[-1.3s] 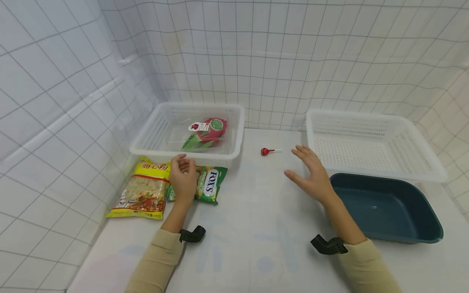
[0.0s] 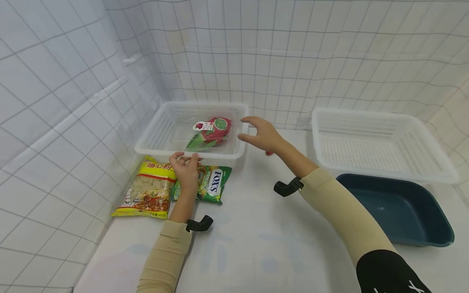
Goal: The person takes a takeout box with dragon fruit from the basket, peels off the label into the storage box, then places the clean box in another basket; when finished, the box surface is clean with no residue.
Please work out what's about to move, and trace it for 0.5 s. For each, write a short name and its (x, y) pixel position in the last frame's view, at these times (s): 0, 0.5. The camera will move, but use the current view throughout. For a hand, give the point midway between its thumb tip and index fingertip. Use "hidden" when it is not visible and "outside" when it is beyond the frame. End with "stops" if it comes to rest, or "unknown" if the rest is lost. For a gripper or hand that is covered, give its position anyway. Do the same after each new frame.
right hand: (233, 128) (217, 120)

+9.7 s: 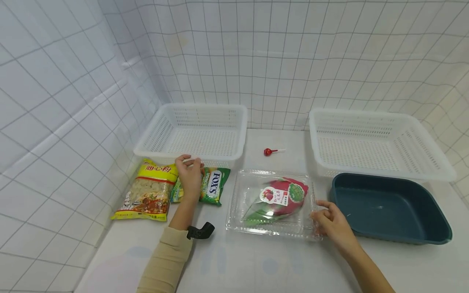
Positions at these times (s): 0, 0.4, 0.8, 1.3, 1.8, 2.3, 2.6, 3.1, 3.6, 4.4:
white and red fruit label sticker: (275, 196) (274, 196) (274, 196) (274, 196) (274, 196) (274, 196) (274, 196) (272, 195) (273, 195) (296, 182)
left hand: (187, 156) (199, 165) (221, 183) (227, 191) stops
right hand: (306, 206) (306, 206) (299, 198) (282, 192) (281, 193) (280, 195) (280, 195) (276, 193) (277, 189) (304, 175)

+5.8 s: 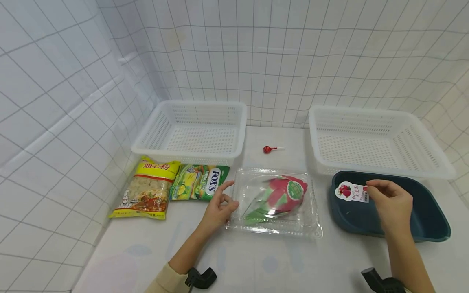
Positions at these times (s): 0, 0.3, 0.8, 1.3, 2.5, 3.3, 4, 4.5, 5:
clear plastic takeout box with dragon fruit: (273, 202) (273, 202) (273, 202) (273, 202) (273, 203) (272, 201) (285, 180) (299, 157) (318, 140)
white and red fruit label sticker: (352, 192) (356, 199) (353, 205) stops
left hand: (228, 191) (228, 191) (228, 191) (228, 191) (231, 200) (227, 199) (236, 176) (248, 151) (269, 131)
right hand: (358, 185) (361, 189) (356, 196) (354, 198) (360, 192) (377, 183) (405, 173) (398, 169) (397, 169)

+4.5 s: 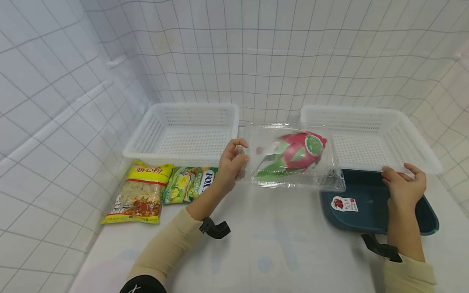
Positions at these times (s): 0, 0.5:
clear plastic takeout box with dragon fruit: (290, 156) (309, 139)
left hand: (240, 152) (260, 132)

